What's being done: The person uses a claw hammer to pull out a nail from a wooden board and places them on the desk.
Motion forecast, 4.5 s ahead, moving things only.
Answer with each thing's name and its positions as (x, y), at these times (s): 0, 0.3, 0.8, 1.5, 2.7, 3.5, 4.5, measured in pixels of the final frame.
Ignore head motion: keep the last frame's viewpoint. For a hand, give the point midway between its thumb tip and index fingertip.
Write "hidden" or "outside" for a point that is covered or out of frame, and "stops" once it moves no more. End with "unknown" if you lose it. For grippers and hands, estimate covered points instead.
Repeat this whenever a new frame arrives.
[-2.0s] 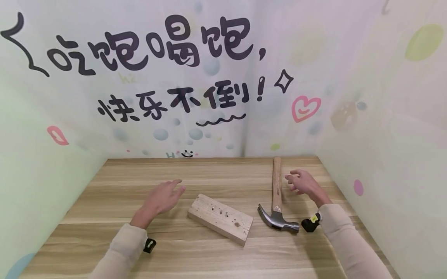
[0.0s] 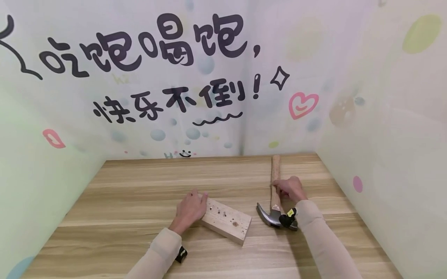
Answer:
claw hammer with wooden handle: (275, 194) (276, 193) (284, 188) (284, 184) (264, 178) (224, 181) (212, 180)
right hand: (275, 185) (276, 184) (279, 176) (273, 170) (253, 177) (211, 185) (199, 184)

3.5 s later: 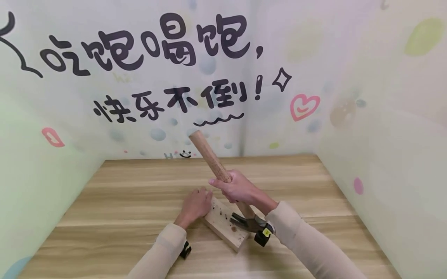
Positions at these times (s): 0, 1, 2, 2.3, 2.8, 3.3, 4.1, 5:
claw hammer with wooden handle: (226, 182) (213, 181) (217, 181) (217, 181) (220, 181) (221, 180) (225, 181) (244, 188)
right hand: (213, 186) (200, 185) (206, 184) (205, 184) (206, 184) (209, 184) (212, 185) (231, 192)

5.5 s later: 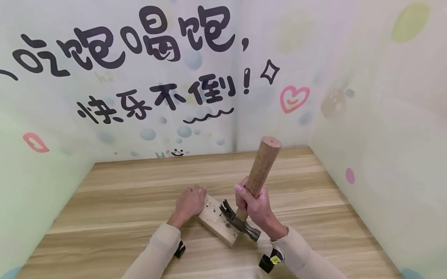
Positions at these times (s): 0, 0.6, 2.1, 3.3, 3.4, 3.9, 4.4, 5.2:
claw hammer with wooden handle: (254, 189) (257, 182) (261, 168) (256, 174) (255, 175) (249, 179) (245, 182) (239, 183)
small metal nail: (224, 210) (225, 207) (225, 207) (222, 204) (222, 204) (208, 201) (190, 202) (169, 213)
left hand: (201, 187) (201, 189) (217, 200) (224, 206) (223, 205) (212, 205) (193, 207) (169, 220)
right hand: (239, 191) (245, 183) (246, 168) (242, 175) (241, 176) (236, 179) (232, 183) (226, 188)

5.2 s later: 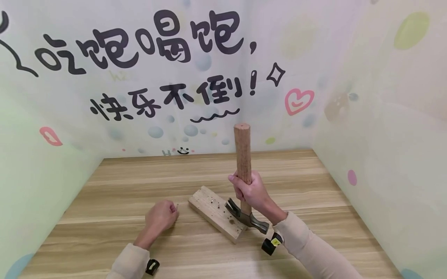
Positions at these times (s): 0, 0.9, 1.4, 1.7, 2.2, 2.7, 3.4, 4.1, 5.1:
claw hammer with wooden handle: (244, 179) (246, 179) (246, 179) (244, 179) (233, 175) (211, 175) (202, 173) (205, 170) (212, 170)
left hand: (175, 214) (174, 214) (175, 213) (189, 196) (203, 188) stops
right hand: (232, 183) (234, 182) (235, 182) (231, 183) (222, 181) (201, 181) (191, 177) (194, 173) (201, 174)

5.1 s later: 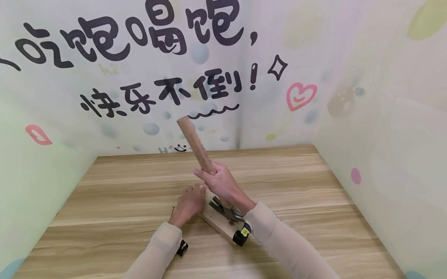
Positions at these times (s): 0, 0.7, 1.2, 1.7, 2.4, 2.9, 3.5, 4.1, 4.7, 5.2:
claw hammer with wooden handle: (210, 171) (245, 182) (250, 182) (252, 178) (258, 165) (263, 160) (268, 158) (271, 158) (271, 160) (268, 162)
small metal nail: hidden (221, 205) (222, 205) (221, 205) (222, 196) (225, 193) (228, 193) (231, 194) (230, 196) (227, 193)
left hand: (201, 188) (201, 188) (202, 188) (202, 189) (201, 187) (197, 185) (205, 186) (218, 193) (230, 198) (230, 200)
right hand: (198, 175) (231, 184) (236, 182) (239, 178) (244, 167) (249, 162) (254, 159) (258, 160) (256, 161) (253, 164)

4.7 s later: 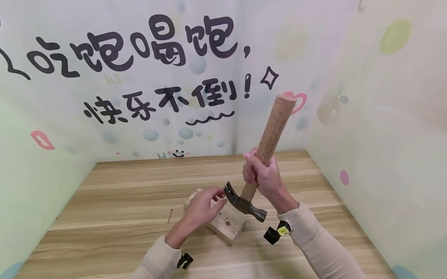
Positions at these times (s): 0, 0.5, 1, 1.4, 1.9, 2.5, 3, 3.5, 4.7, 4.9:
claw hammer with wooden handle: (262, 160) (259, 161) (255, 167) (248, 174) (245, 176) stops
small metal nail: (226, 193) (224, 193) (216, 190) (202, 191) (192, 194) (172, 198) (165, 206) (167, 211) (168, 213) hidden
left hand: (226, 198) (226, 200) (218, 193) (205, 195) (193, 199) (174, 203) (166, 212) (167, 215) (167, 214) (170, 208)
right hand: (249, 161) (246, 164) (242, 168) (237, 174) (233, 176) (232, 177) (232, 177) (231, 179) stops

